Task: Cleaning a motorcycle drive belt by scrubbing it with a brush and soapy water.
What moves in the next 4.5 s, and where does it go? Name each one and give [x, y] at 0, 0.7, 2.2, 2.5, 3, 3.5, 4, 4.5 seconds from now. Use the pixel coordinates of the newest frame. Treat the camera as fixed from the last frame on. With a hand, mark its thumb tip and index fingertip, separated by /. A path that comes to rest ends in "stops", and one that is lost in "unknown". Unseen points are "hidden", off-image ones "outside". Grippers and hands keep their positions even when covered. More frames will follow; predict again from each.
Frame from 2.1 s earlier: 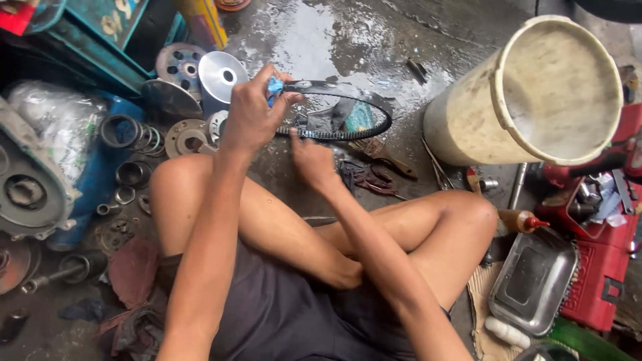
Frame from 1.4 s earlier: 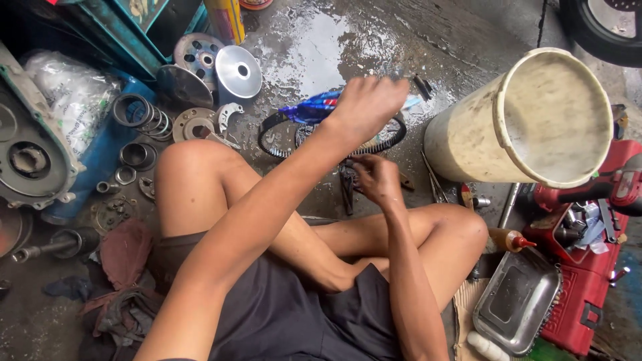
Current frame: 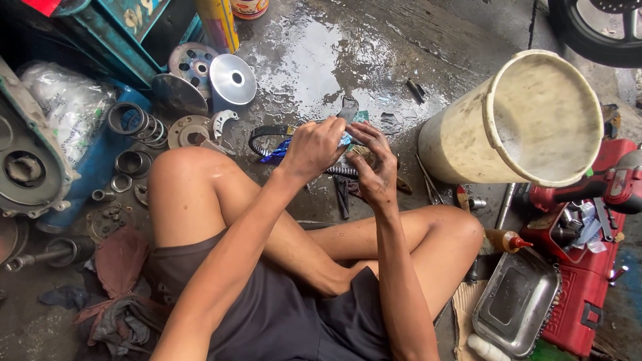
black toothed drive belt: [323, 152] [323, 152] [347, 144] [345, 147] [343, 147] [349, 140] [341, 139] [353, 134]
blue detergent sachet: [286, 150] [284, 151] [275, 141] [277, 140] [279, 144] [275, 136] [335, 97] [256, 125]
left hand: [355, 139]/[338, 130] [358, 138]/[338, 132] [318, 123]/[345, 112] [322, 127]/[346, 117] [326, 135]/[349, 123] [333, 119]/[338, 111] [359, 107]/[347, 103] [267, 107]/[253, 75]
right hand: [346, 155]/[346, 129] [347, 153]/[345, 132] [330, 194]/[329, 168] [328, 195]/[337, 169] [325, 171]/[330, 166] [366, 180]/[369, 176] [392, 156]/[396, 148] [411, 155]/[417, 153]

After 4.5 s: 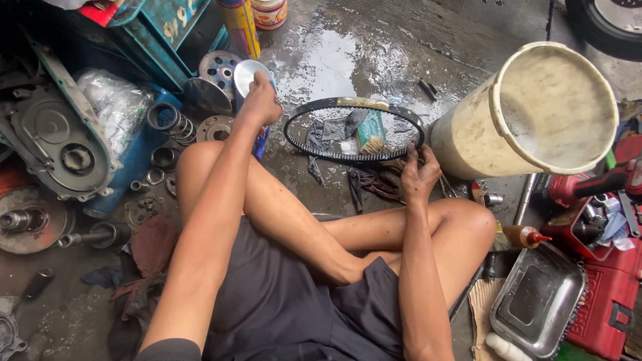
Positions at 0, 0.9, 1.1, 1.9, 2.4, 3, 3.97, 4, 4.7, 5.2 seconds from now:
black toothed drive belt: [354, 129] [366, 144] [381, 142] [397, 127] [400, 135] [391, 133] [386, 130] [384, 129] [376, 122] [360, 116]
blue detergent sachet: [264, 125] [295, 129] stops
dark wooden-handled brush: [383, 154] [383, 154] [383, 154] [383, 154] [383, 154] [383, 154] [416, 166] [415, 163] [365, 151] [376, 136]
left hand: [273, 108]/[259, 78] [377, 135]/[377, 122] [392, 134]/[395, 127] [394, 113]/[393, 107] [393, 128]/[392, 118] [386, 130]/[382, 122] [386, 123]/[379, 111] [384, 124]/[378, 113] [369, 127]/[372, 127] [361, 132]/[364, 128]
right hand: [411, 147]/[418, 145] [419, 148]/[420, 143] [430, 151]/[433, 147] [510, 141]/[511, 145] [516, 122]/[510, 123] [455, 82]/[447, 77] [433, 188]/[437, 182] [435, 188]/[438, 182] [359, 154]/[357, 153] [366, 156]/[365, 147]

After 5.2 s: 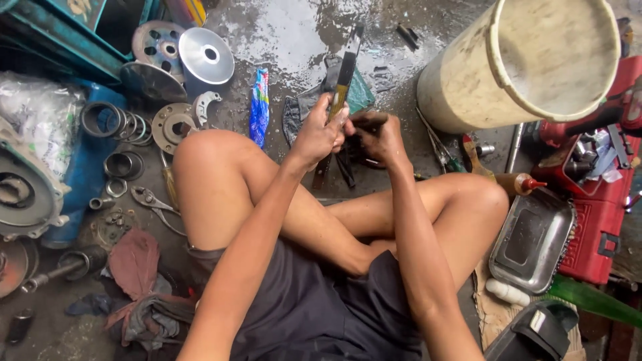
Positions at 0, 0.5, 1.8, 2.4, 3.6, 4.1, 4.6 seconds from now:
black toothed drive belt: [341, 95] [356, 100] outside [343, 28] outside outside outside
dark wooden-handled brush: [361, 122] [368, 141] outside outside outside [371, 23] [365, 19]
left hand: [344, 113]/[347, 108] [360, 98]/[361, 92] outside [341, 13]/[335, 13] [365, 8]/outside [347, 32]/[341, 13] [347, 20]/[331, 1]
right hand: [352, 136]/[349, 127] [355, 145]/[352, 134] [358, 10]/[357, 1] [487, 4]/outside [409, 21]/[406, 11] [351, 34]/[345, 22] [355, 32]/[354, 23]

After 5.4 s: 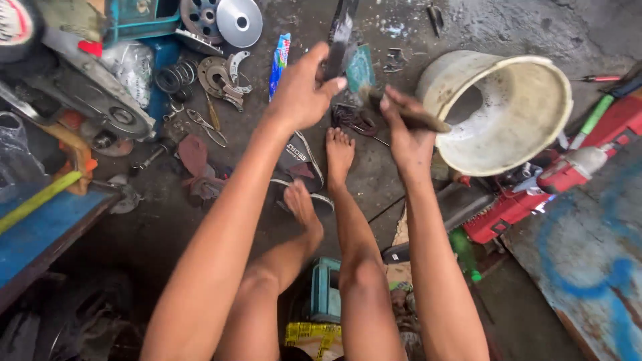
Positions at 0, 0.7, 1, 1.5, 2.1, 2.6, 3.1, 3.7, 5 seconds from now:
black toothed drive belt: [339, 45] [294, 100] [240, 95] [221, 135] [244, 85] [248, 53] outside [258, 2] outside
dark wooden-handled brush: [406, 113] [388, 170] [388, 201] [343, 266] [365, 203] [460, 121] [443, 99] [417, 67] [308, 10]
left hand: [335, 92]/[331, 69] [298, 155]/[288, 125] [251, 160]/[238, 116] [216, 194]/[215, 149] [236, 150]/[240, 128] [232, 58]/[227, 51] outside outside outside
right hand: [385, 115]/[389, 106] [367, 160]/[376, 150] [365, 185]/[377, 171] [322, 243]/[337, 231] [344, 183]/[357, 172] [439, 100]/[454, 108] [411, 103]/[412, 98] [425, 36]/[418, 24] [294, 9]/[289, 20]

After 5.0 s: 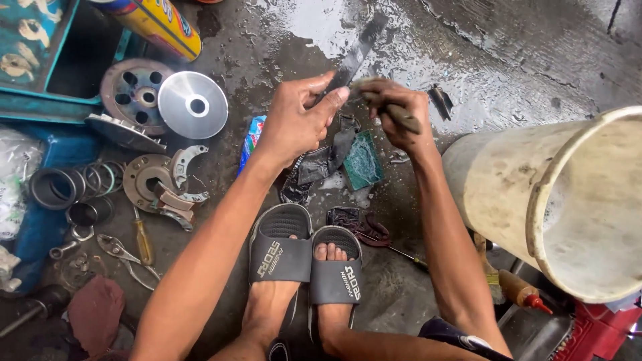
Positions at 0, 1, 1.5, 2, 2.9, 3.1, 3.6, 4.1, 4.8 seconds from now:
black toothed drive belt: [339, 85] [334, 88] [334, 89] [333, 93] [334, 97] [332, 99] [334, 95] [328, 112] [350, 69]
dark wooden-handled brush: [391, 108] [357, 126] [348, 122] [349, 128] [373, 109] [371, 109] [370, 101] [375, 88] [363, 126]
left hand: [343, 93]/[333, 78] [308, 146]/[298, 106] [305, 146]/[301, 109] [298, 142]/[297, 107] [302, 143]/[304, 111] [301, 144]/[304, 112] [302, 143]/[304, 112] [297, 188]/[281, 167] [354, 76]/[353, 53]
right hand: [368, 106]/[364, 120] [356, 124]/[346, 126] [340, 132]/[330, 126] [342, 138]/[330, 134] [350, 117]/[340, 113] [349, 113]/[339, 109] [358, 107]/[347, 106] [359, 96]/[353, 89] [344, 134]/[333, 124]

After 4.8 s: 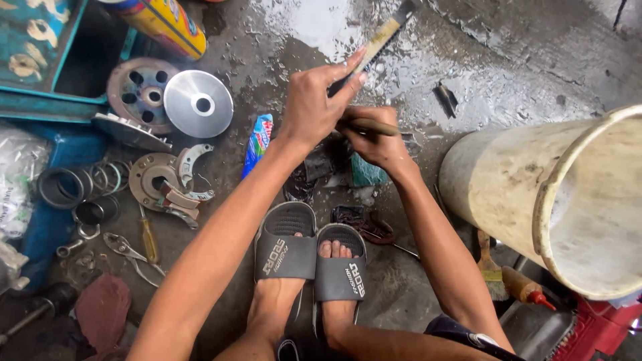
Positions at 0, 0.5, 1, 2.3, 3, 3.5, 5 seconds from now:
black toothed drive belt: [356, 70] [357, 71] [352, 71] [356, 88] [351, 81] stops
dark wooden-handled brush: [367, 126] [362, 122] [369, 112] [394, 101] [402, 81] [401, 72] [390, 73]
left hand: [360, 76]/[359, 55] [354, 86]/[355, 66] [348, 87]/[348, 67] [318, 122]/[323, 97] [312, 118]/[319, 90] [314, 119]/[319, 88] [309, 121]/[314, 89]
right hand: [349, 134]/[338, 124] [352, 129]/[342, 125] [354, 121]/[350, 114] [358, 104]/[355, 96] [371, 86]/[370, 78] [374, 74]/[366, 68] [372, 70]/[377, 78]

